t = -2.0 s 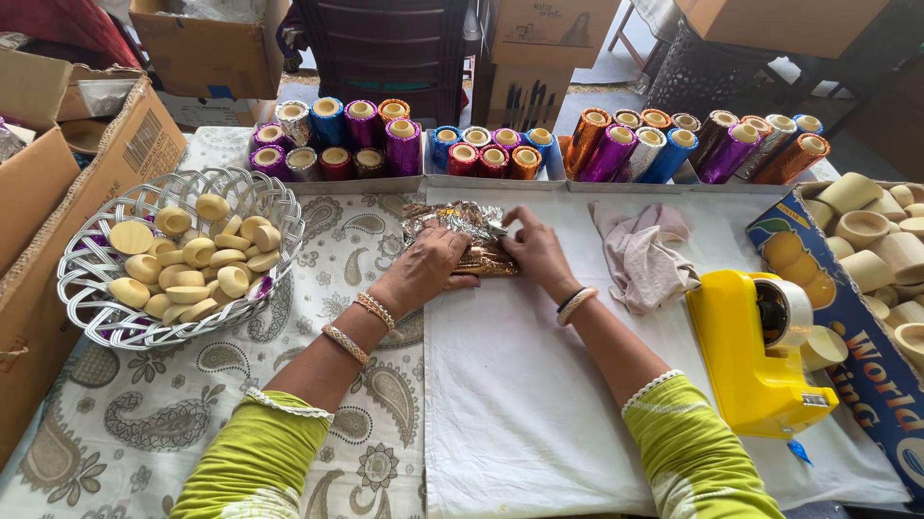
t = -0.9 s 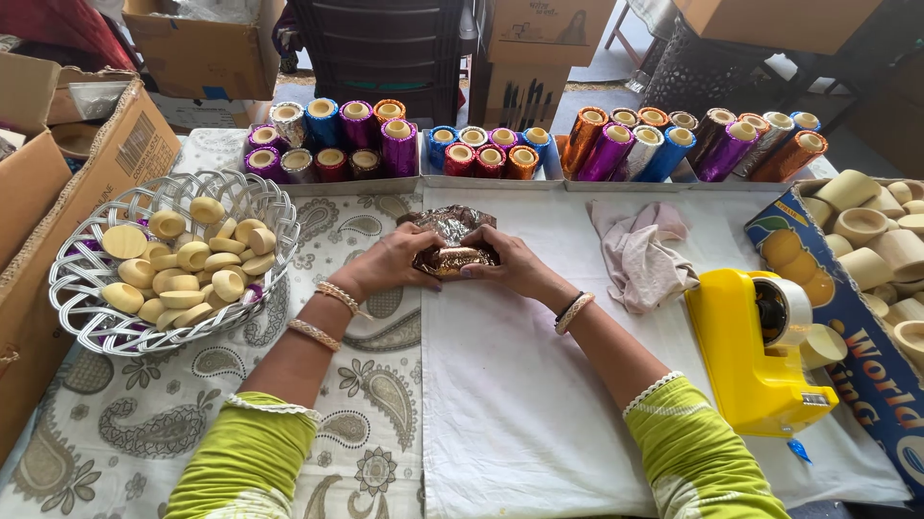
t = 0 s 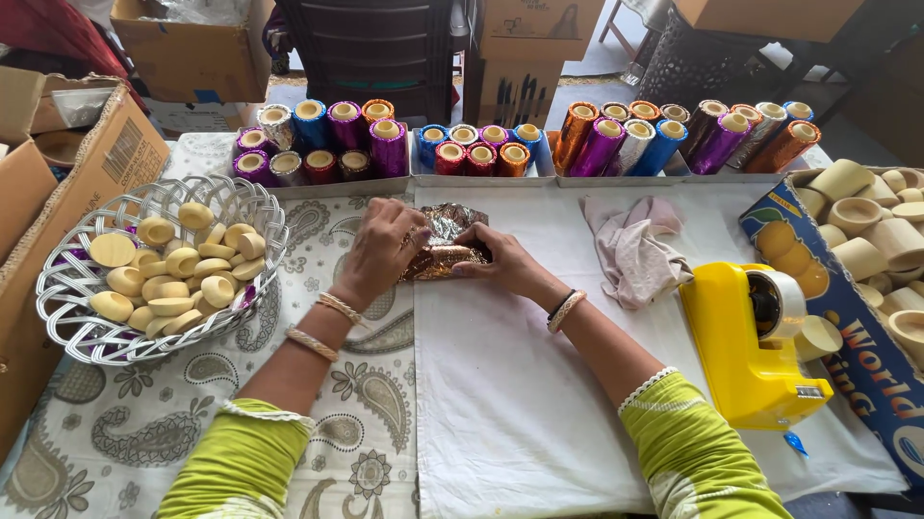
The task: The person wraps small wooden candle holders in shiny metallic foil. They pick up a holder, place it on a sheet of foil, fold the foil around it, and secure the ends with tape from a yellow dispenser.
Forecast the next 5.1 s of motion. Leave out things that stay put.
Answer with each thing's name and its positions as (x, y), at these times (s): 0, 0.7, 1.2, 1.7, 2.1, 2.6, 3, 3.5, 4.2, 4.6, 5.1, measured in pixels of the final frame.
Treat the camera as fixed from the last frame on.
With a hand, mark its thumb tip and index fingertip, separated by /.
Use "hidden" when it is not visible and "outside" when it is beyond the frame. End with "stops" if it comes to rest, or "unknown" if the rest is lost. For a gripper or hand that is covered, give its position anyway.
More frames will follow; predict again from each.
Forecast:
piece of clear tape: hidden hidden hidden hidden (803, 365) (816, 377) (812, 407) (800, 416) (468, 224) hidden hidden
left hand: (428, 232)/(421, 221) (443, 288)/(441, 246) (445, 288)/(443, 248) (441, 288)/(438, 247) (442, 291)/(440, 246) (441, 290)/(438, 246) (440, 289)/(438, 247) (447, 286)/(442, 243) (446, 294)/(443, 252) stops
right hand: (454, 270)/(458, 244) (464, 279)/(461, 246) (590, 240)/(591, 208) (817, 373)/(820, 368) (805, 369)/(811, 370) (835, 394)/(860, 383) (819, 411)/(830, 412) (802, 417)/(810, 419) (471, 219)/(477, 219) (452, 240)/(459, 241) (454, 247)/(460, 248)

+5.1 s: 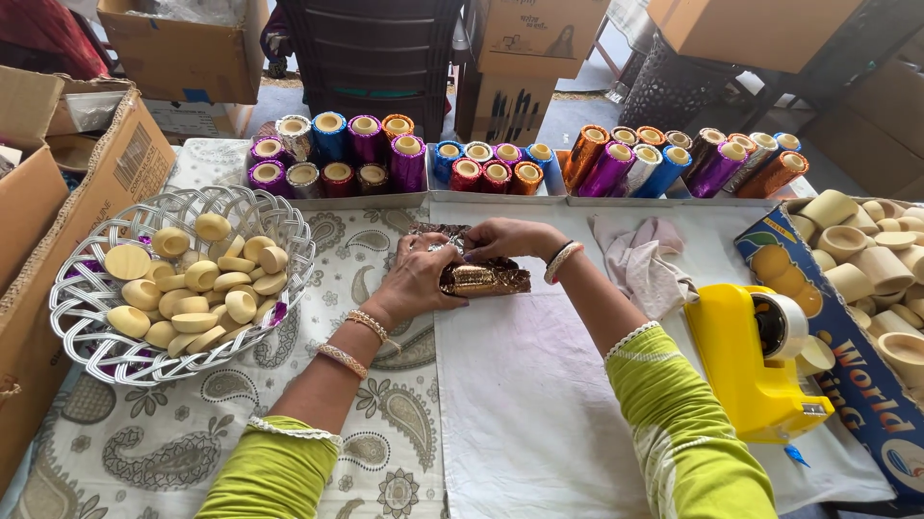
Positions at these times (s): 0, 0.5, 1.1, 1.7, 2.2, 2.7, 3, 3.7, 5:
copper foil-wrapped wooden holder: (475, 274) (475, 274) (465, 266) (461, 265) (462, 263) (467, 262) (462, 258) (469, 255) (479, 255)
left hand: (463, 308)/(459, 265) (464, 307)/(462, 259) (465, 304)/(464, 262) (448, 252)/(442, 239) (448, 229)/(446, 220) (468, 235)/(460, 218) (445, 244)/(431, 231) (468, 255)/(447, 222) (478, 288)/(479, 259)
right hand: (467, 260)/(471, 261) (467, 263)/(465, 258) (481, 292)/(469, 253) (482, 288)/(481, 260) (479, 285)/(479, 256) (477, 284)/(481, 259) (474, 288)/(480, 259) (473, 290)/(480, 250) (485, 232)/(486, 223)

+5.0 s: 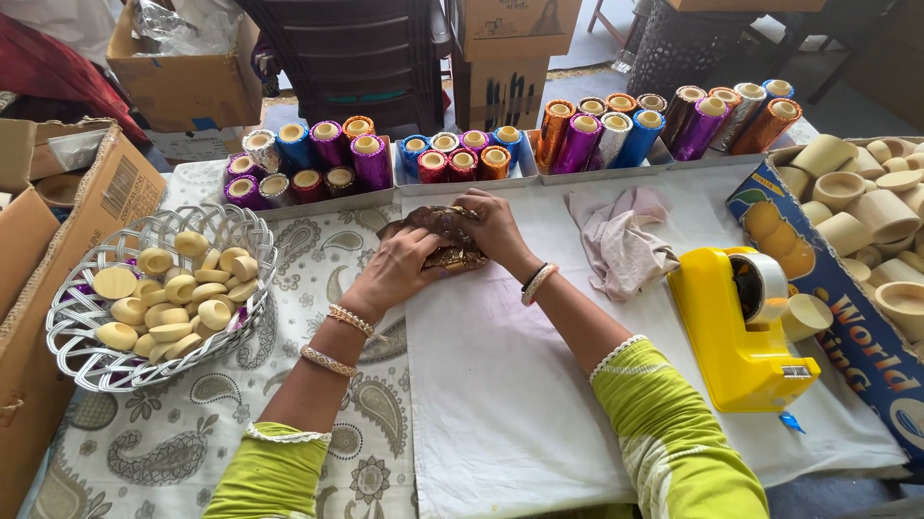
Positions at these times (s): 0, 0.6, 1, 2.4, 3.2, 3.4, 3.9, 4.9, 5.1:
left hand: (446, 274)/(443, 245) (436, 259)/(431, 230) (431, 257)/(436, 222) (408, 259)/(410, 252) (437, 265)/(441, 248) (434, 257)/(438, 242) stops
right hand: (449, 218)/(449, 209) (455, 242)/(452, 235) (462, 252)/(448, 244) (460, 259)/(457, 247) (458, 255)/(459, 244) (464, 250)/(466, 241) (492, 248)/(489, 239) (479, 207)/(472, 209) (456, 243)/(449, 236)

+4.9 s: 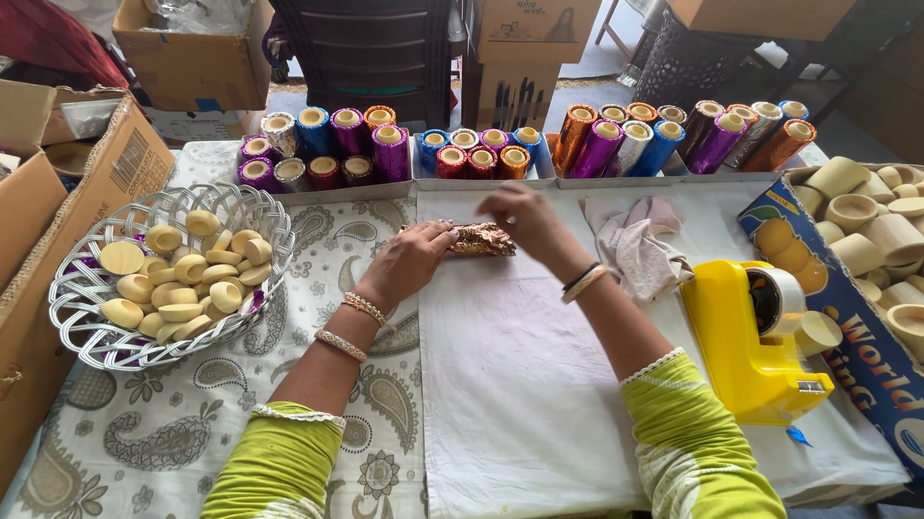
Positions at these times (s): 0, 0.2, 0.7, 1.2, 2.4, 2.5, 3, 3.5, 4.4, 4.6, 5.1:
copper foil-wrapped wooden holder: (469, 241) (458, 241) (444, 241) stops
left hand: (448, 250)/(454, 234) (446, 251)/(453, 231) (401, 231)/(406, 224) (405, 241)/(402, 224) (414, 240)/(392, 204) (411, 236)/(385, 201) (398, 243)/(392, 219) (421, 240)/(405, 214) (406, 237)/(400, 214) (402, 232)/(408, 221) (392, 231)/(401, 233)
right hand: (494, 206)/(487, 207) (470, 240)/(463, 232) stops

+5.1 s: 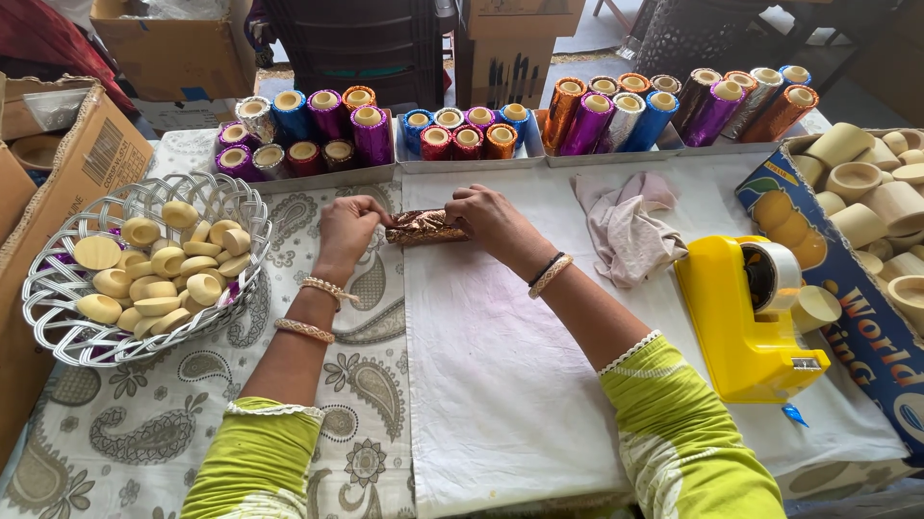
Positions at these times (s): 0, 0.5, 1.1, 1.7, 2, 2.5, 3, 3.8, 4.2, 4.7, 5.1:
copper foil-wrapped wooden holder: (427, 226) (446, 227) (445, 220) (452, 217) (457, 216) (465, 216) stops
piece of clear tape: hidden hidden hidden hidden hidden hidden hidden (816, 315) (818, 342) (820, 376) (800, 382)
left hand: (380, 216)/(390, 218) (432, 233)/(436, 220) (438, 239)/(438, 216) (434, 236)/(436, 220) (432, 235)/(437, 218) stops
right hand: (457, 226)/(453, 223) (458, 224)/(453, 219) (460, 224)/(454, 214) (467, 225)/(461, 213) (482, 198)/(491, 192) (527, 189)/(545, 181) (814, 305)/(828, 302) (824, 331)/(828, 329) (827, 352)/(857, 347) (825, 382)/(834, 383) (802, 382)/(808, 389)

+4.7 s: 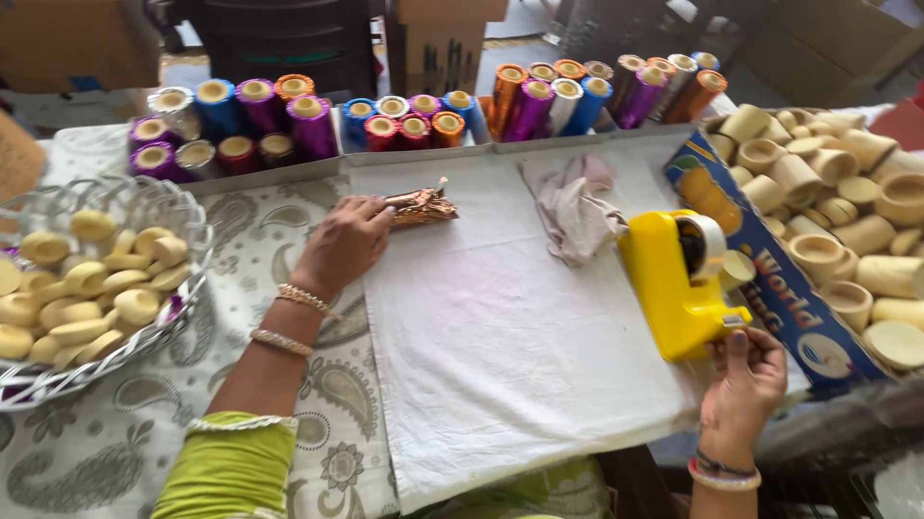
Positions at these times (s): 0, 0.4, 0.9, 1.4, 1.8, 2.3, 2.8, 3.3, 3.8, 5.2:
copper foil-wrapped wooden holder: (414, 209) (412, 208) (410, 208) (404, 209) (403, 207) (407, 203) (404, 206) (400, 197) (395, 187) (404, 218)
piece of clear tape: (736, 332) (721, 339) (557, 267) (407, 200) hidden hidden hidden hidden hidden hidden
left hand: (385, 228)/(387, 214) (386, 229)/(389, 212) (383, 228)/(389, 212) (382, 228)/(389, 216) (384, 226)/(391, 212) (385, 226)/(389, 211) (389, 227)/(389, 212) (399, 225)/(382, 178) (424, 227)/(380, 190) (400, 217)/(401, 187)
right hand: (741, 336)/(748, 336) (722, 338)/(727, 343) (541, 294)/(549, 287) (410, 196)/(413, 197) (408, 199)/(422, 191) (423, 216)/(430, 183) (421, 209)/(423, 184) (442, 174)/(436, 172) (420, 192)/(412, 172) (412, 221)/(410, 193)

